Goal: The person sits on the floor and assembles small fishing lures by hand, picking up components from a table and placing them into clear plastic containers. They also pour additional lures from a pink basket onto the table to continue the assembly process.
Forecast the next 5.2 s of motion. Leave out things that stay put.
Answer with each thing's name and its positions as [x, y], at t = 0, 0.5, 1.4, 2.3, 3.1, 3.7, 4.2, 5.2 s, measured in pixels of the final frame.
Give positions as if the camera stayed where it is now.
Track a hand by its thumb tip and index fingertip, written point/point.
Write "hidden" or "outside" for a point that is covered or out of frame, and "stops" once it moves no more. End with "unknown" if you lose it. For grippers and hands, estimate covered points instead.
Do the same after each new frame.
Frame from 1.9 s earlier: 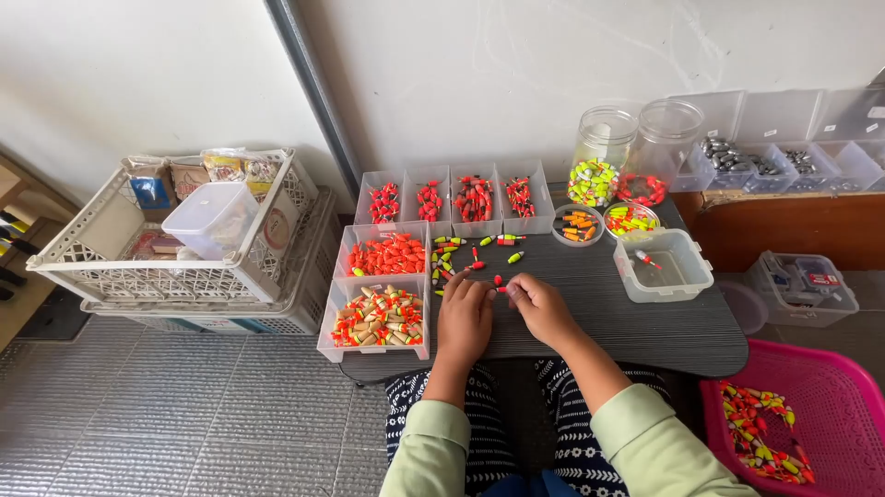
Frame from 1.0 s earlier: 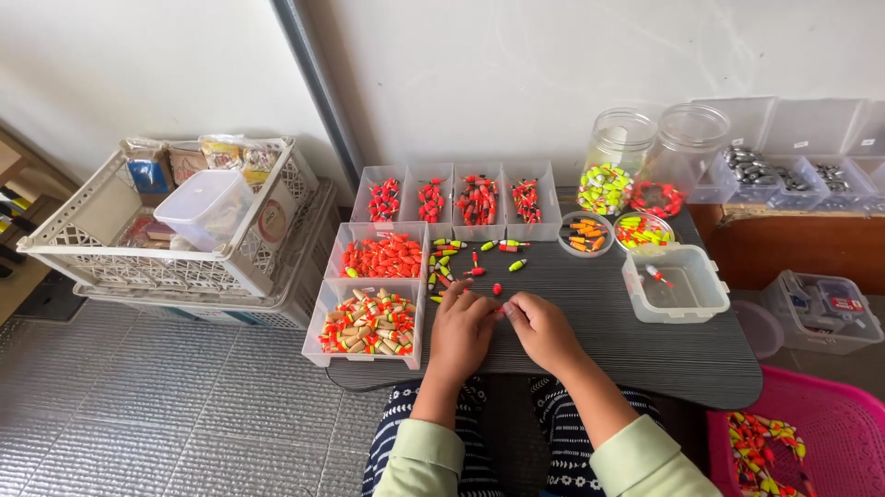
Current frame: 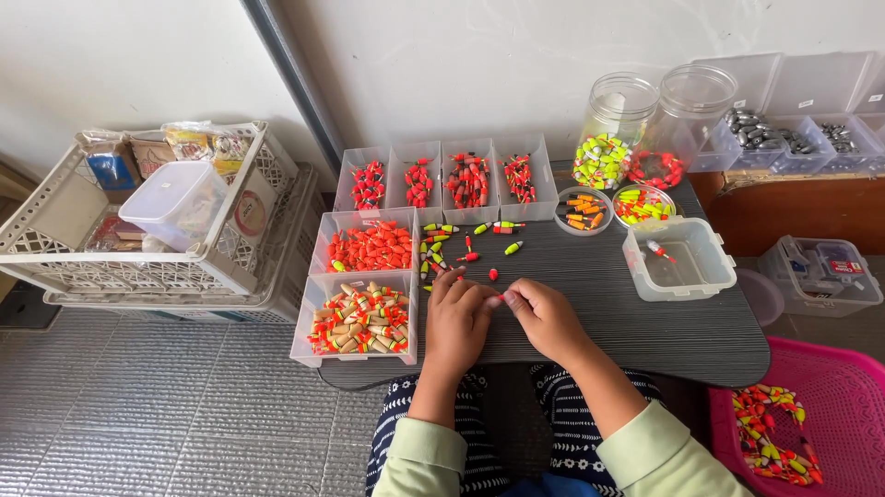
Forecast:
left hand: [498, 298]/[494, 296] [499, 301]/[494, 300] [464, 287]/[461, 285] [483, 296]/[483, 305] [503, 301]/[498, 294] [497, 299]/[494, 300] [497, 300]/[491, 296] [474, 291]/[472, 285]
right hand: [511, 292]/[510, 306] [509, 293]/[507, 307] [463, 247]/[480, 244] [491, 304]/[497, 306] [511, 289]/[507, 305] [509, 290]/[508, 308] [508, 294]/[505, 308] [519, 235]/[518, 227]

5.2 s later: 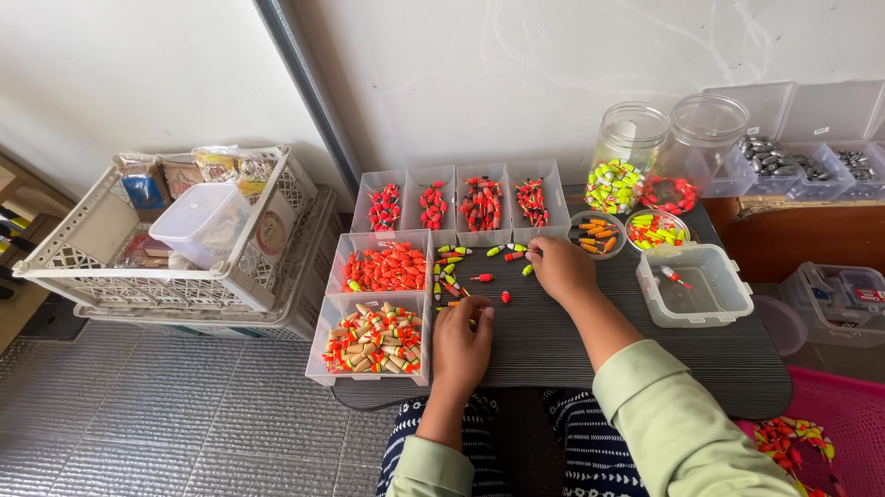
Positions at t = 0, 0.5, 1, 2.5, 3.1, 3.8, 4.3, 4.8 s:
yellow and white fishing float: hidden hidden hidden [484, 297] [481, 297] [630, 109] hidden hidden
left hand: [488, 311]/[486, 305] [457, 298]/[467, 292] [461, 303]/[458, 300] [480, 307]/[482, 301] [467, 299]/[480, 299] [477, 302]/[470, 300] [472, 303]/[469, 301] [468, 299]/[466, 291]
right hand: [533, 256]/[532, 248] [482, 294]/[478, 291] [480, 300]/[486, 305] [496, 287]/[498, 299] [493, 292]/[502, 303] [645, 122]/[640, 130] [493, 273]/[489, 262] [481, 292]/[474, 281]

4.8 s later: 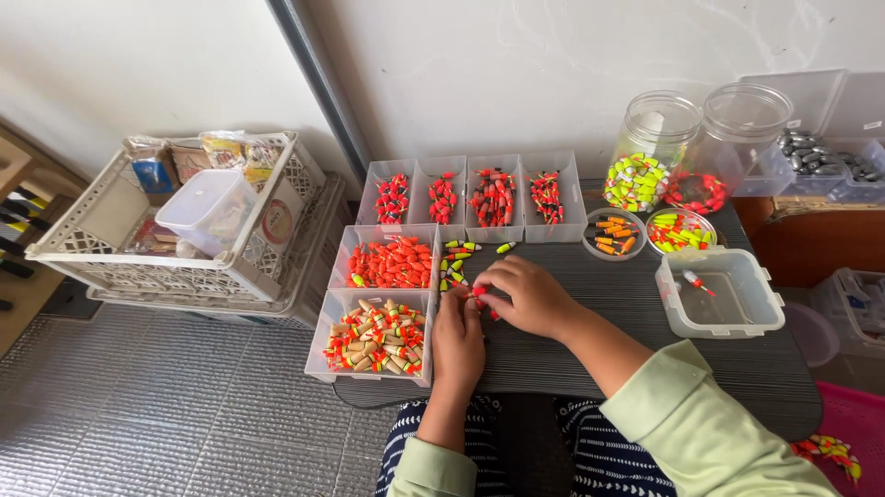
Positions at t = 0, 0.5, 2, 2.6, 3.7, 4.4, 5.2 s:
red oval float with stem: [480, 291] [486, 293] [454, 194] hidden hidden hidden hidden
red and black round float: hidden hidden hidden hidden [480, 298] [484, 300] [394, 197]
left hand: [469, 302]/[468, 293] [480, 303]/[489, 314] [455, 305]/[468, 321] [470, 304]/[462, 293] [476, 301]/[478, 299] [485, 303]/[484, 300] [402, 194]/[389, 209]
right hand: [483, 294]/[477, 283] [482, 292]/[484, 288] [463, 191]/[470, 179] [491, 295]/[492, 293] [493, 294]/[495, 311] [495, 294]/[497, 311] [502, 280]/[496, 279]

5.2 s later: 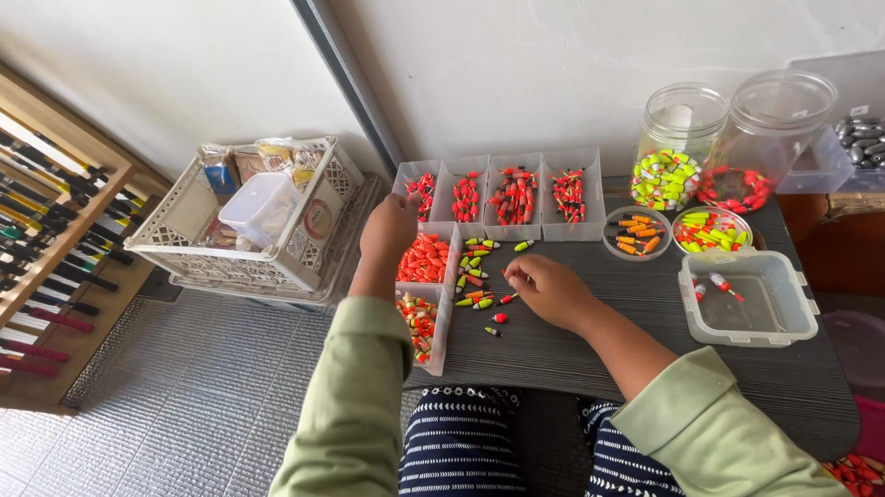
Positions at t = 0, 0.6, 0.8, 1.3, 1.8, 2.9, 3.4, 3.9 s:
thin red and black float: [507, 298] [507, 298] [501, 297] [488, 302] [490, 305] [490, 303] [491, 305] [560, 213]
left hand: [420, 195]/[410, 209] [487, 291]/[490, 268] [499, 326]/[495, 309] [490, 304]/[491, 314] [480, 303]/[485, 313] [479, 301]/[488, 311] [487, 305]/[489, 319] [485, 301]/[481, 298]
right hand: [513, 278]/[509, 277] [510, 291]/[518, 295] [506, 302]/[512, 298] [499, 301]/[497, 299] [497, 298]/[500, 310] [499, 295]/[505, 310] [499, 298]/[506, 313] [557, 222]/[560, 212]

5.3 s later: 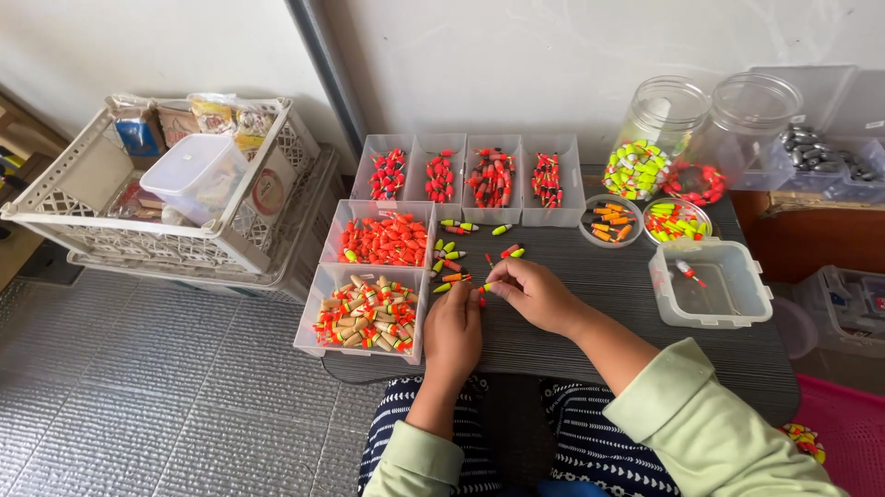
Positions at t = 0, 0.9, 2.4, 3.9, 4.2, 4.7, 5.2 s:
yellow float with orange tip: [488, 287] [493, 287] hidden [484, 306] [480, 306] [480, 302] [483, 296]
left hand: [475, 290]/[476, 302] [477, 290]/[478, 309] [519, 337]/[500, 346] [472, 313]/[479, 317] [467, 311]/[467, 310] [459, 301]/[475, 318] [470, 296]/[479, 314]
right hand: [493, 286]/[490, 284] [497, 283]/[491, 284] [495, 269]/[491, 266] [497, 297]/[500, 300] stops

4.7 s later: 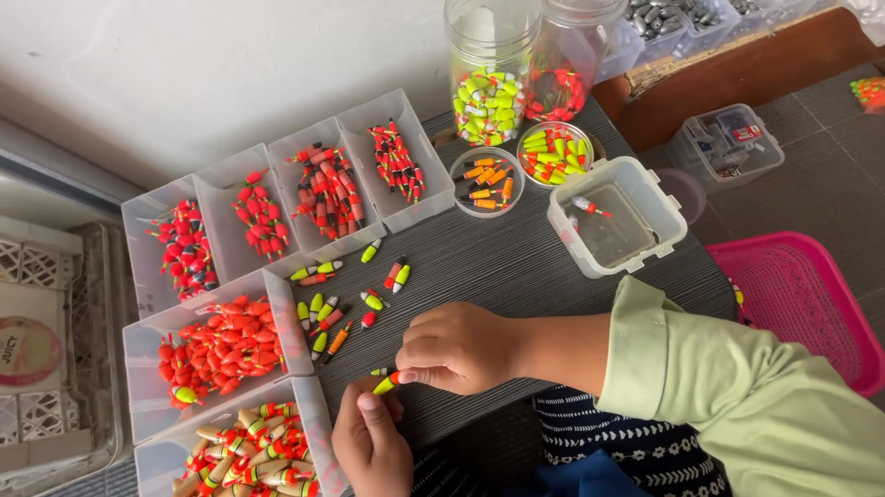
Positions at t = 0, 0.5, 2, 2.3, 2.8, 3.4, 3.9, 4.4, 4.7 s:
yellow float with orange tip: [389, 382] [390, 368] [562, 138] hidden hidden hidden hidden hidden hidden
long red float with black end: [329, 320] [329, 320] [329, 320] [329, 320] [327, 319] [389, 368] stops
left hand: [362, 395]/[395, 389] [372, 381]/[395, 387] [385, 375]/[376, 354] [384, 376]/[387, 372] [389, 388]/[391, 396] [371, 381]/[388, 385] [374, 377]/[392, 387] [376, 380]/[397, 397] [373, 381]/[397, 400]
right hand: [402, 380]/[409, 371] [399, 357]/[414, 363] [577, 132]/[588, 144] [510, 188]/[506, 172] [339, 317]/[346, 310] [399, 376]/[387, 366] [399, 358]/[392, 345] [398, 361]/[394, 355] [400, 367]/[389, 350]

